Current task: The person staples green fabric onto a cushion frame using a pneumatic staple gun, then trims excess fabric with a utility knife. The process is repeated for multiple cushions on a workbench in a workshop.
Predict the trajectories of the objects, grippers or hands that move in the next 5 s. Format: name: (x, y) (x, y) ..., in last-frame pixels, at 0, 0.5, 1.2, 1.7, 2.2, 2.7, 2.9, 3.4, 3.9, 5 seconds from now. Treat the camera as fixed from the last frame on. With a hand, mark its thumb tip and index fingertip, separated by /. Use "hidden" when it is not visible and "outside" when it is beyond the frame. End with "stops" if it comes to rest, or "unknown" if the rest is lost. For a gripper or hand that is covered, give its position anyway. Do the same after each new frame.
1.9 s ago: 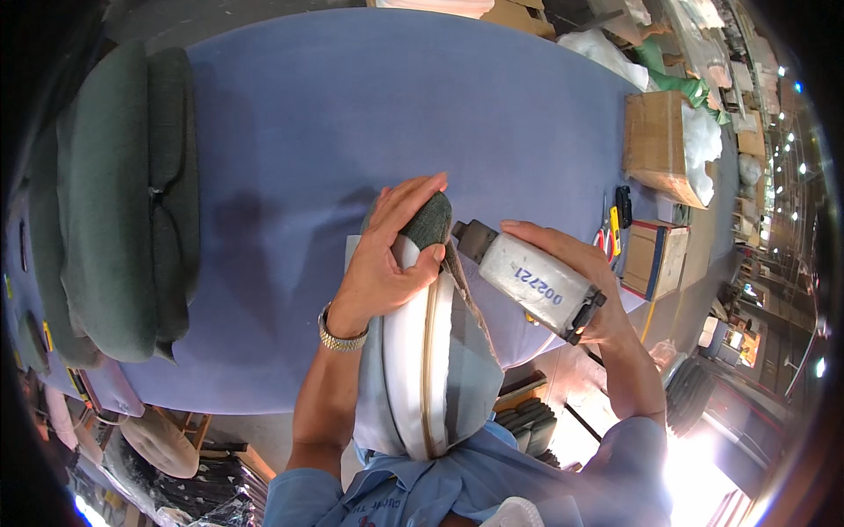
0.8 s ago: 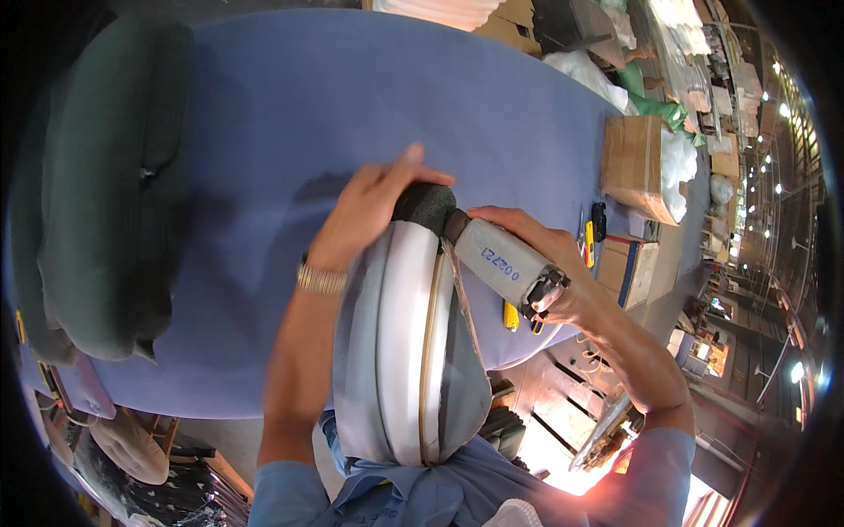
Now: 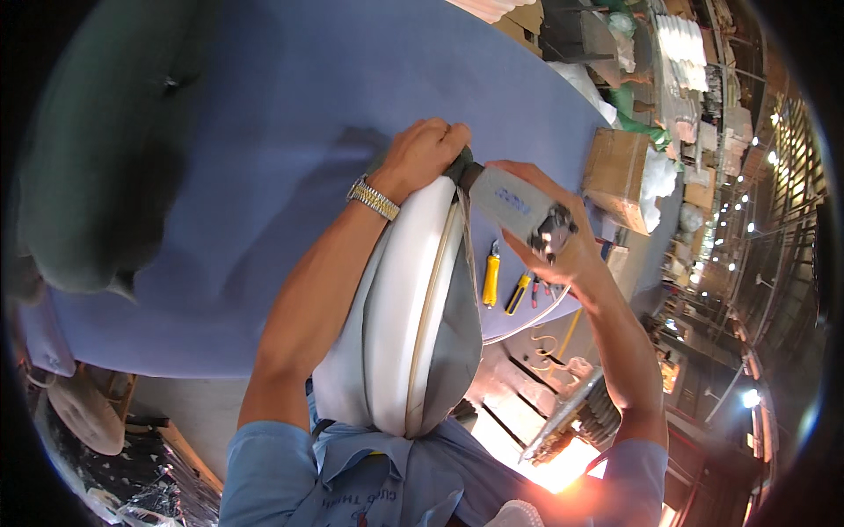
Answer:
green fabric cushion frame with white padding: (411, 296) (375, 291) (461, 314) (422, 331) (431, 304) (434, 300) (432, 303) (432, 298) (428, 300) (420, 305)
silver pneumatic staple gun: (517, 211) (484, 301) (485, 319) stops
large yellow utility knife: (491, 278) (491, 278) (501, 253) (451, 245) (487, 223) (590, 249) (570, 235) (519, 222) (512, 227) (504, 243)
left hand: (463, 128)/(453, 154) (430, 124)/(428, 124) (466, 265)/(463, 217) (360, 222)/(349, 174) (442, 188)/(445, 153) (446, 219)/(474, 182) (458, 222)/(475, 198) (440, 235)/(449, 212) (436, 246)/(446, 221) (442, 252)/(458, 220)
right hand: (507, 219)/(493, 167) (443, 293)/(464, 252) (482, 260)/(498, 242) (431, 218)/(457, 152) (479, 203)/(486, 166) (576, 219)/(558, 188) (548, 194)/(543, 164) (492, 183)/(494, 162) (484, 189)/(496, 164) (471, 210)/(491, 182)

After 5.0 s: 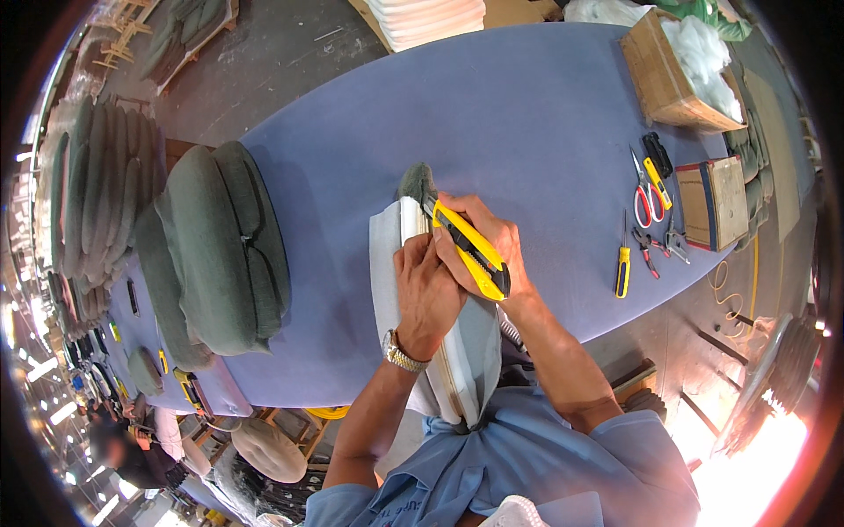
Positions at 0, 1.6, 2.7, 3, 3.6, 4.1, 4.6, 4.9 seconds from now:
green fabric cushion frame with white padding: (455, 320) (433, 303) (430, 299) (432, 291) stops
large yellow utility knife: (470, 249) (397, 236) (395, 241) (407, 222) (402, 221) (410, 214) stops
left hand: (470, 269)/(460, 240) (406, 243)/(389, 210) (403, 244)/(386, 215) (411, 229)/(392, 195) (410, 225)/(390, 192) (411, 233)/(396, 197) (409, 227)/(396, 198) (408, 225)/(396, 207)
right hand: (437, 234)/(448, 201) (437, 194)/(439, 194) (429, 203)/(430, 193) (430, 192)/(435, 186) (426, 198)/(430, 188) (437, 191)/(441, 186) stops

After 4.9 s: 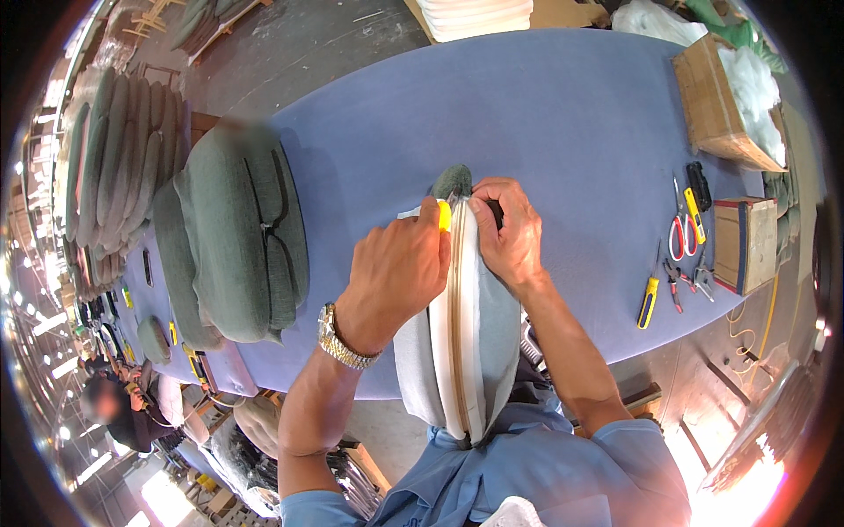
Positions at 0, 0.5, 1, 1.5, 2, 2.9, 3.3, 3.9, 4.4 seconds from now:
green fabric cushion frame with white padding: (460, 310) (463, 313) (462, 314) (466, 310) (454, 277) (430, 362) (464, 389) (453, 404) (453, 401)
large yellow utility knife: (443, 217) (449, 221) (441, 236) (440, 240) (521, 246) (598, 239) stops
left hand: (440, 237)/(428, 216) (448, 244)/(434, 225) (450, 254)/(435, 217) (450, 254)/(429, 215) (522, 290)/(509, 229) (406, 399)/(379, 354) (469, 426)/(444, 387) (489, 364)/(498, 317) (482, 359)/(489, 325)
right hand: (476, 200)/(480, 196) (478, 200)/(483, 196) (485, 196)/(488, 193) (494, 188)/(495, 189) (527, 255)/(515, 247) (497, 347)/(488, 337) (498, 368)/(513, 367) (494, 358)/(498, 374) (497, 345)/(483, 364)

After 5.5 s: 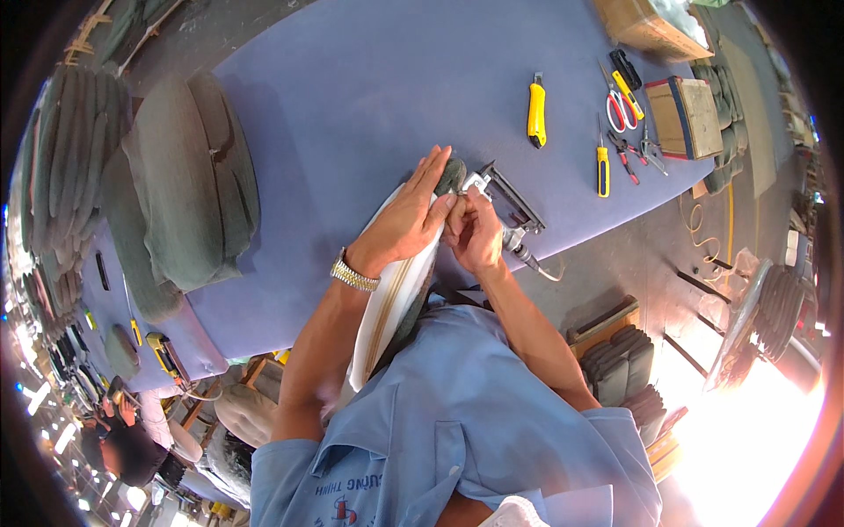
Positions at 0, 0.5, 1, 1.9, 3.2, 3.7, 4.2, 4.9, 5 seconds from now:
green fabric cushion frame with white padding: (400, 274) (415, 275) (425, 277) (428, 272) (424, 275) (420, 272) (373, 274) (352, 220) (358, 217)
silver pneumatic staple gun: (505, 211) (494, 208) (539, 209) (515, 215) (503, 218) (496, 208) (515, 177) (515, 191) (515, 191)
left hand: (447, 197)/(442, 150) (437, 198)/(423, 148) (452, 199)/(432, 154) (449, 209)/(439, 155) (444, 212)/(438, 155) (443, 208)/(431, 153) (366, 212)/(363, 172) (282, 285)/(222, 259) (282, 288)/(236, 262)
right hand: (472, 185)/(462, 228) (485, 228)/(497, 204) (525, 228)/(533, 188) (503, 239)/(493, 190) (496, 243)/(489, 195) (487, 238)/(483, 192) (508, 197)/(524, 162) (479, 204)/(480, 164) (477, 191)/(482, 151)

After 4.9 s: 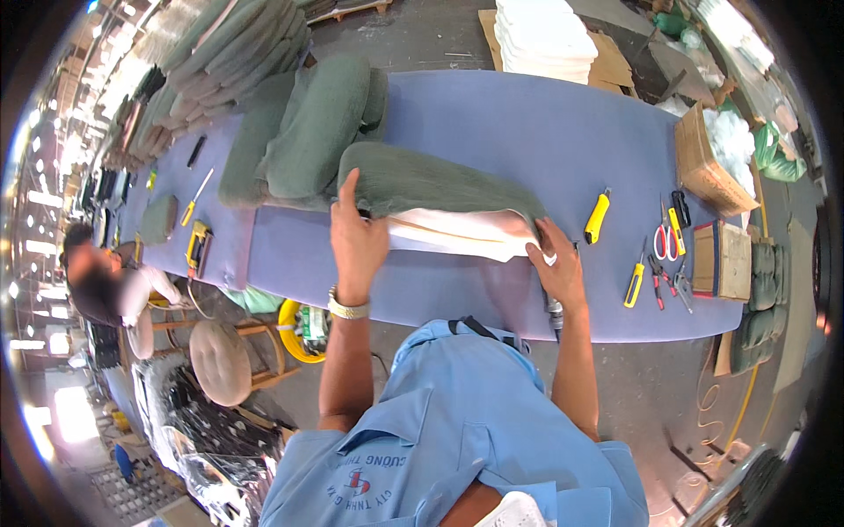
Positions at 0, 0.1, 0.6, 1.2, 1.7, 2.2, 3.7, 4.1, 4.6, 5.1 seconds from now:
green fabric cushion frame with white padding: (442, 204) (444, 210) (450, 189) (455, 212) (491, 158) (412, 228) (443, 172) (441, 320) (448, 315) (452, 307)
left hand: (369, 214)/(346, 168) (361, 224)/(344, 185) (354, 193)/(341, 205) (358, 246)/(354, 212) (433, 141)/(426, 126) (401, 192)/(384, 164) (372, 134)/(387, 151) (443, 271)/(436, 269) (486, 281)/(497, 254) (470, 286)/(485, 259)
right hand: (529, 252)/(541, 225) (531, 245)/(546, 219) (542, 205)/(551, 194) (506, 207)/(513, 198) (506, 212)/(541, 163) (460, 196)/(457, 182) (506, 103)/(516, 132) (500, 266)/(503, 283) (490, 289)/(492, 294) (478, 289)/(482, 291)

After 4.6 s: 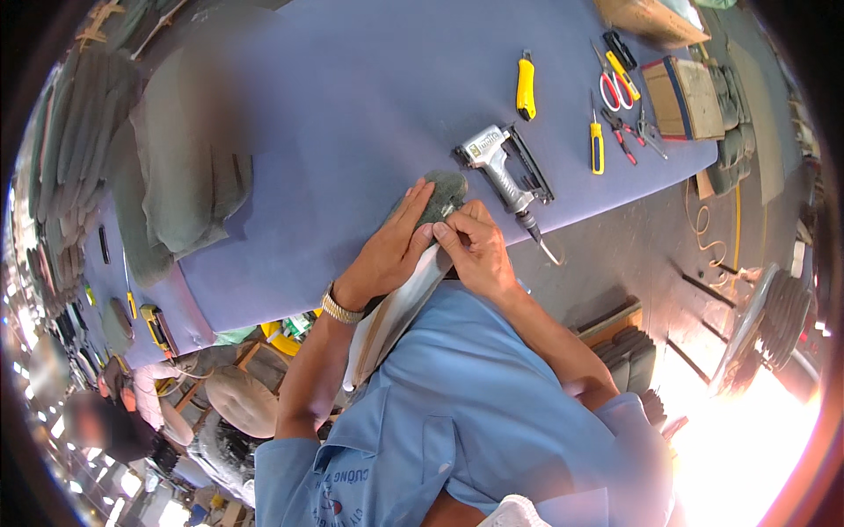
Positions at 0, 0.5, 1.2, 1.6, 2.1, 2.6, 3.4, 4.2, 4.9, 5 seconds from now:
green fabric cushion frame with white padding: (402, 283) (401, 276) (398, 273) (404, 272) (416, 265) (416, 265) (408, 262) (398, 252) (400, 269) (402, 261)
silver pneumatic staple gun: (505, 169) (505, 169) (505, 169) (505, 169) (501, 163) (556, 198) (503, 257) (505, 265) (489, 230) (515, 210)
left hand: (427, 225)/(426, 185) (412, 239)/(414, 201) (415, 215)/(418, 185) (444, 224)/(429, 177) (452, 223)/(429, 176) (458, 220)/(438, 176) (443, 237)/(434, 173) (448, 245)/(431, 179) (422, 211)/(396, 166) (422, 209)/(395, 172)
right hand: (435, 231)/(441, 235) (421, 241)/(427, 239) (436, 242)/(441, 250) (447, 240)/(448, 250) (496, 186)/(508, 157) (536, 217)/(542, 179) (480, 265)/(486, 217) (475, 267)/(477, 211) (470, 247)/(478, 191) (494, 230)/(507, 178)

